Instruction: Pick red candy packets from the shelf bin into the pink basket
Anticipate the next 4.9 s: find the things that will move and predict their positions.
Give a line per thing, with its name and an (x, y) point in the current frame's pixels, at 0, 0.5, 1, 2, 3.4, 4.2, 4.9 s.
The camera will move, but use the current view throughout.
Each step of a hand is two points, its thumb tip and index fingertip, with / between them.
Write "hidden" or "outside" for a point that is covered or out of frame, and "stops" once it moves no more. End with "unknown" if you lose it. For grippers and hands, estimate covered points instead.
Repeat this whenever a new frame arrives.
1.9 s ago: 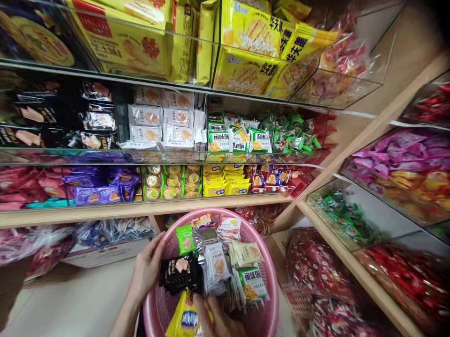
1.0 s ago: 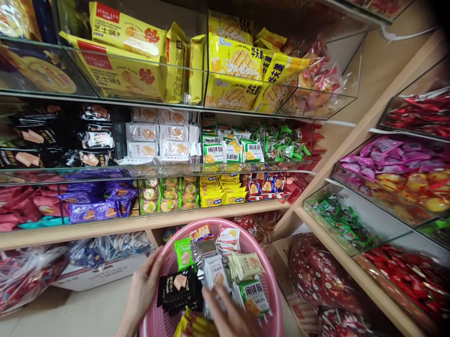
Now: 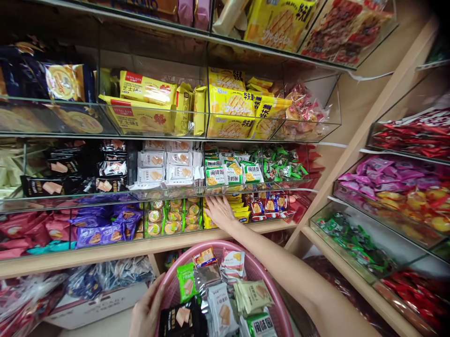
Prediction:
pink plastic basket: (221, 316) (221, 317) (222, 317) (222, 317) (220, 306) (218, 311) (222, 318)
yellow snack packet with blue logo: hidden hidden hidden hidden hidden (231, 204) (248, 260)
right hand: (205, 209)/(205, 197) (207, 210)/(207, 197) (206, 209)/(206, 198) (212, 206)/(210, 200) (212, 204)/(212, 199) (223, 214)/(217, 209) (254, 258)/(254, 245)

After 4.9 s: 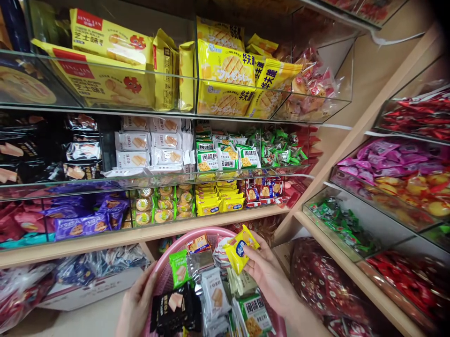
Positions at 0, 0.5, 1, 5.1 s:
pink plastic basket: (214, 301) (212, 322) (211, 334) (209, 313)
yellow snack packet with blue logo: (241, 249) (219, 330) outside outside
right hand: (248, 248)/(248, 233) (229, 315)/(229, 293) outside unknown

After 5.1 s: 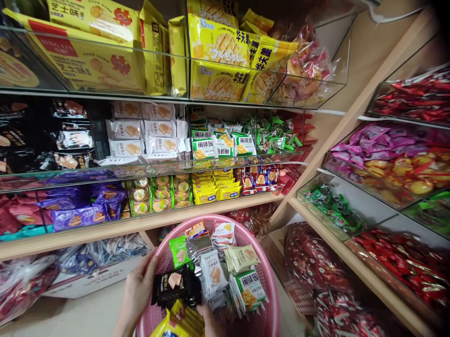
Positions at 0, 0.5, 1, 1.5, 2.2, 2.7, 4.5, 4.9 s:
pink plastic basket: (208, 290) (208, 282) (207, 279) (207, 276) (209, 276) (208, 286) (209, 285) (212, 300)
red and blue snack packet: hidden hidden hidden hidden (264, 177) (274, 178) hidden (222, 335)

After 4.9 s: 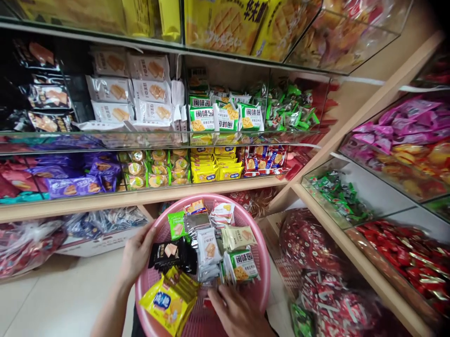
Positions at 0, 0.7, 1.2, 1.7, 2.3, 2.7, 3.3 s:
red and blue snack packet: (209, 301) (207, 298) (202, 300) (210, 303) (216, 325) (210, 317) (206, 305)
right hand: (216, 306)/(209, 293) (217, 300)/(208, 293) (216, 296)/(204, 290) (215, 309)/(207, 286) (215, 319)/(213, 302) (212, 314)/(214, 302) (209, 312)/(210, 296)

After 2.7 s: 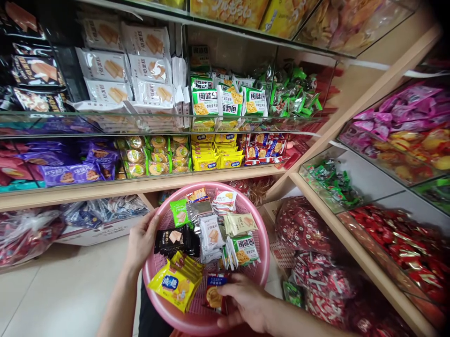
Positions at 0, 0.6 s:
red and blue snack packet: (216, 292) (211, 282)

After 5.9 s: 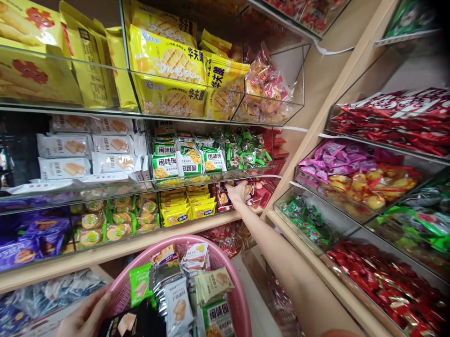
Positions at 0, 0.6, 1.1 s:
pink plastic basket: (174, 315) (173, 326) outside
red and blue snack packet: hidden (238, 190) (198, 326)
left hand: (107, 298)/(110, 290) (112, 296)/(114, 291) (116, 293)/(120, 288)
right hand: (227, 185)/(237, 183) (231, 191)/(242, 189) outside/(206, 324)

